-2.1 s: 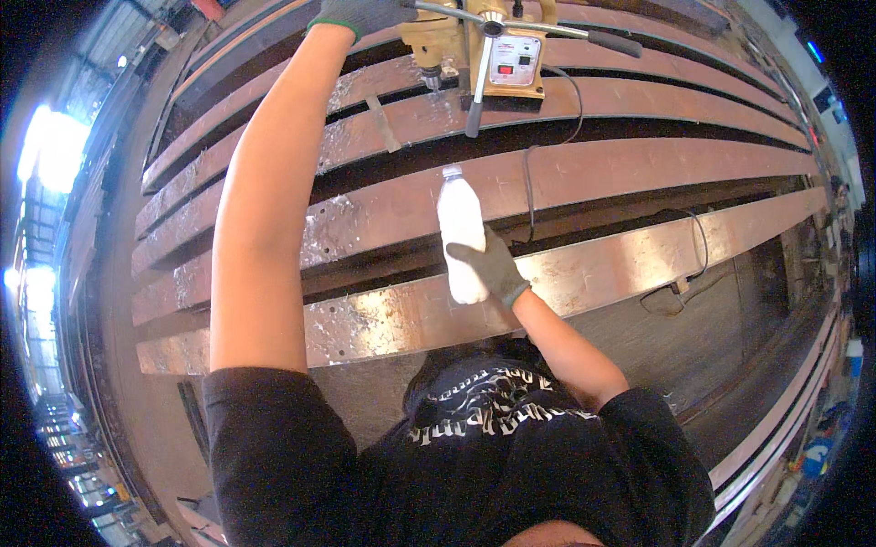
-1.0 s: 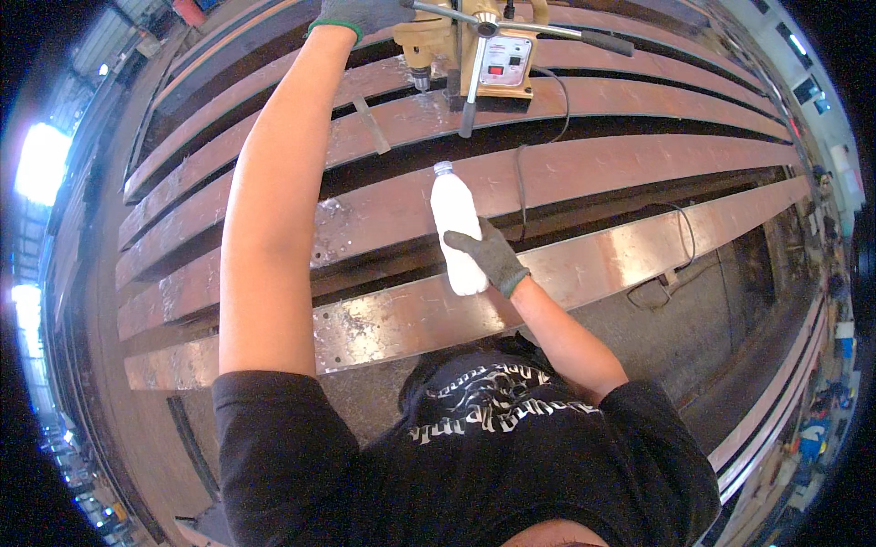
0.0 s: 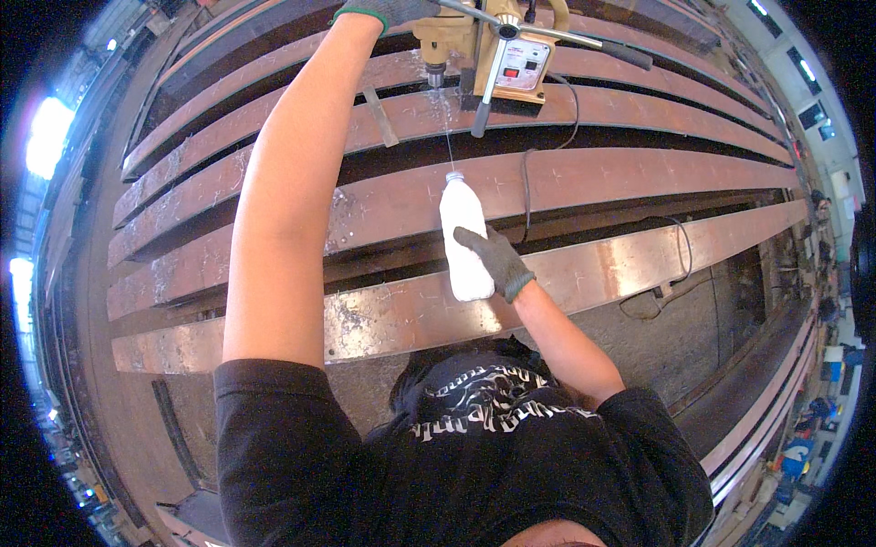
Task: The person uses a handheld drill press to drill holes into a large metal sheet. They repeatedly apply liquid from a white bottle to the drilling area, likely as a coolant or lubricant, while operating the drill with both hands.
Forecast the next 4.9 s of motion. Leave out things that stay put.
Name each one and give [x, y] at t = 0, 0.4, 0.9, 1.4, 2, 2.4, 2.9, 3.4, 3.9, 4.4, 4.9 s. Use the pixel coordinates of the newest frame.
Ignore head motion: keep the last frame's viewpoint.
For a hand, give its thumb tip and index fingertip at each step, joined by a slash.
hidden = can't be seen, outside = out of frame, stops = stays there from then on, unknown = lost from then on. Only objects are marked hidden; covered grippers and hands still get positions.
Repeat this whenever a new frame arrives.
white plastic bottle: [464, 237] [456, 271] [457, 285] [457, 285] [466, 251] [465, 220] stops
three-spoke drill press feed handle: [508, 29] [507, 29] [503, 30] [494, 30] [488, 29] stops
left hand: outside [428, 1]/outside outside [438, 284]/[429, 223] [488, 281]/[468, 238] [477, 217]/[486, 214] [472, 202]/[491, 211] stops
right hand: [456, 234]/[457, 233] [442, 298]/[456, 244] [503, 179]/[502, 134] [322, 2]/outside [338, 16]/[366, 10] [342, 18]/[378, 9] [340, 15]/[364, 9] stops

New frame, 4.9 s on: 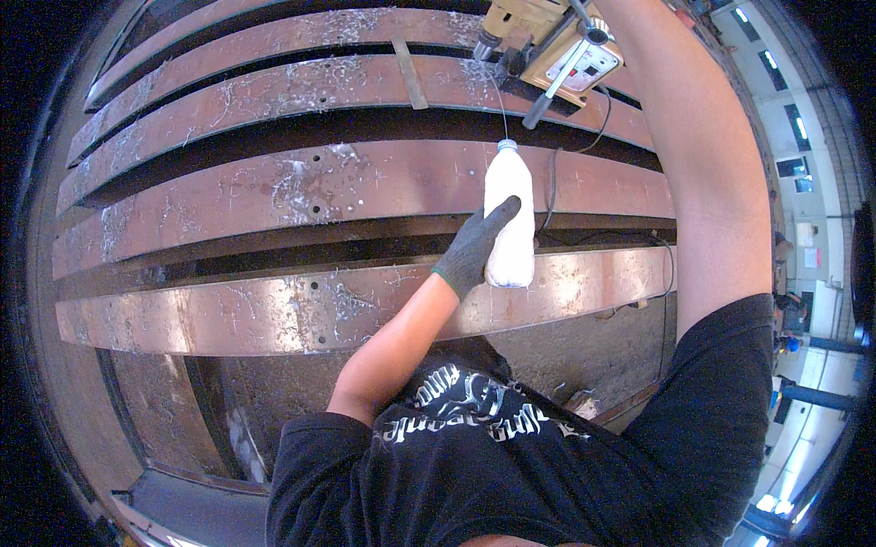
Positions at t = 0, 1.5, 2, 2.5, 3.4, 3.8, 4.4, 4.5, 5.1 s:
white plastic bottle: [509, 216] [506, 274] [519, 244] [530, 217] [526, 212] [529, 219] [523, 207] stops
three-spoke drill press feed handle: [597, 34] [581, 28] [563, 22] [601, 35] [589, 32] [590, 31] [599, 49] [596, 44] [600, 38]
left hand: [515, 201]/[523, 211] [494, 206]/[505, 207] [498, 207]/[505, 208] [514, 198]/[525, 211] [511, 193]/[527, 199] [509, 195]/[528, 200] [516, 191]/[524, 205] [517, 191]/[526, 203] [519, 188]/[524, 196]

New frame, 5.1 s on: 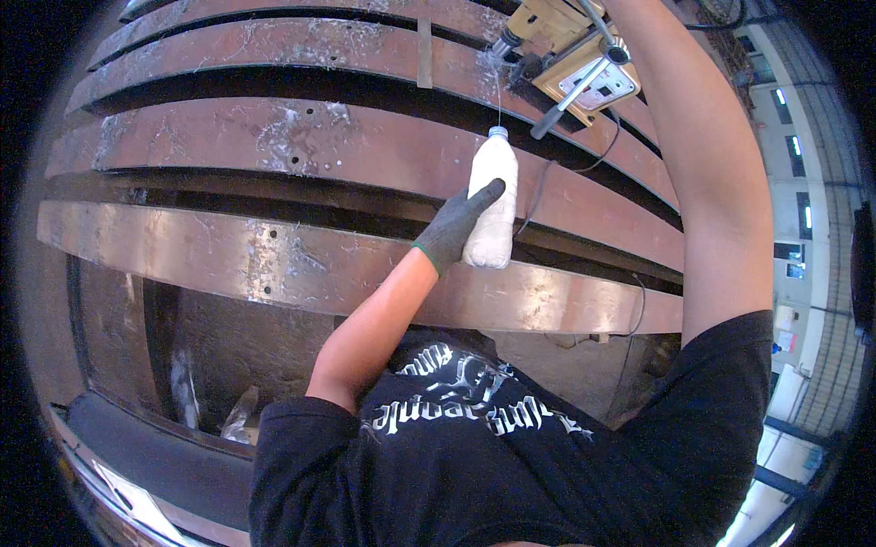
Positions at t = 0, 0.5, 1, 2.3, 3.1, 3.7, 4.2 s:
white plastic bottle: [491, 200] [491, 199] [493, 201] [468, 216] [450, 237] [475, 215] [484, 200]
left hand: [499, 184]/[505, 196] [500, 181]/[505, 194] [503, 184]/[505, 188] [482, 187]/[495, 194] [477, 189]/[490, 199] [489, 183]/[501, 196] [487, 186]/[496, 200]

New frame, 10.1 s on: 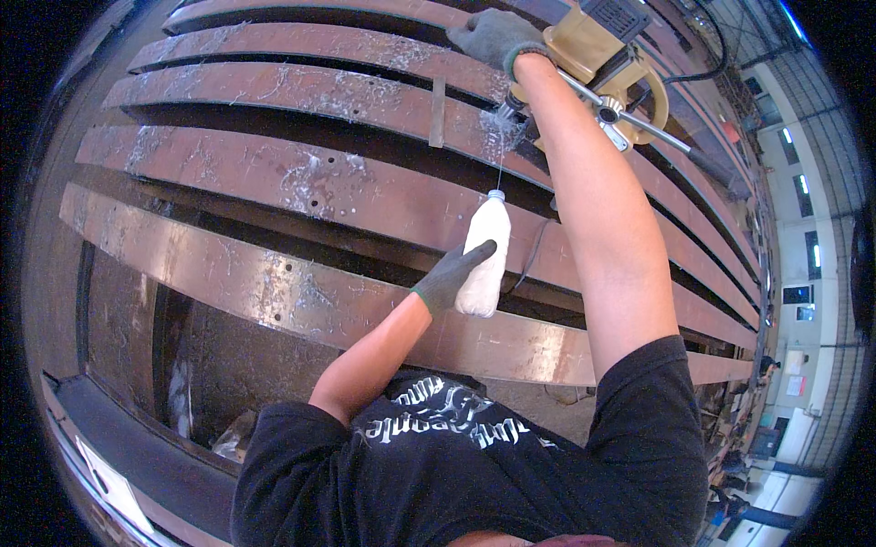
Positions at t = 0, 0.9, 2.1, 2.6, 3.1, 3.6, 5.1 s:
left hand: [493, 244]/[498, 251] [488, 245]/[495, 252] [487, 243]/[493, 252] [488, 242]/[493, 248] [486, 243]/[493, 251] [487, 243]/[493, 252] [492, 304]/[477, 251]

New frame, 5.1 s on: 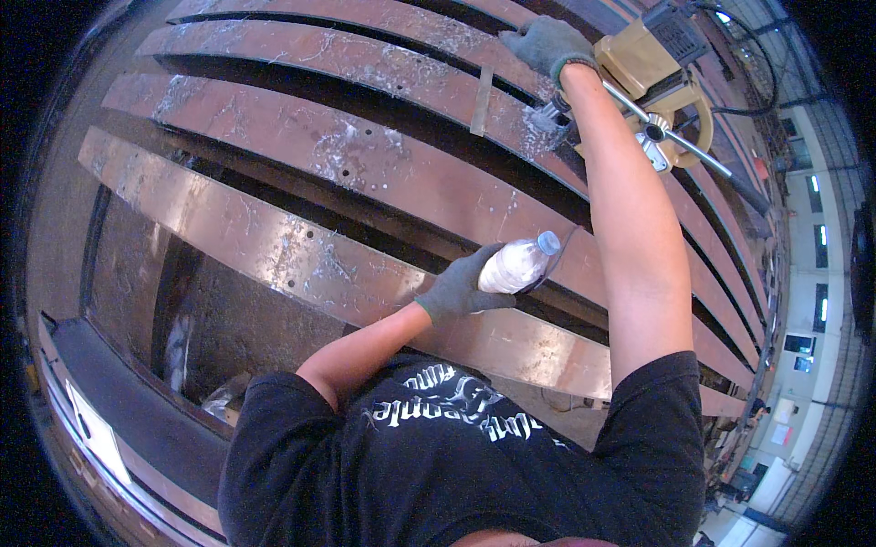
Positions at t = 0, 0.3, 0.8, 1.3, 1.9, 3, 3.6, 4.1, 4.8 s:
white plastic bottle: [516, 267] [518, 264] [507, 254] [503, 253] [483, 239] [440, 316] stops
three-spoke drill press feed handle: [654, 130] [654, 129] [655, 130] [654, 128] [649, 126] [628, 112] [635, 121] [631, 117] [620, 108]
flat metal strip: [482, 101] [482, 101] [482, 101] [482, 101] [482, 101] [482, 101] [474, 92] [468, 85] [437, 53]
left hand: [512, 302]/[504, 246] [511, 300]/[502, 250] [518, 259]/[506, 253] [516, 251]/[509, 254] [491, 264]/[472, 236] [384, 297]/[380, 252] [471, 107]/[468, 87] [466, 103]/[457, 102] [432, 83]/[426, 81]
right hand: [503, 38]/[519, 34] [503, 40]/[518, 33] [503, 38]/[515, 25] [501, 42]/[520, 39] [794, 175]/[775, 192] [607, 159]/[610, 155] [588, 164]/[588, 172] [584, 163]/[585, 172] [576, 155]/[574, 165]

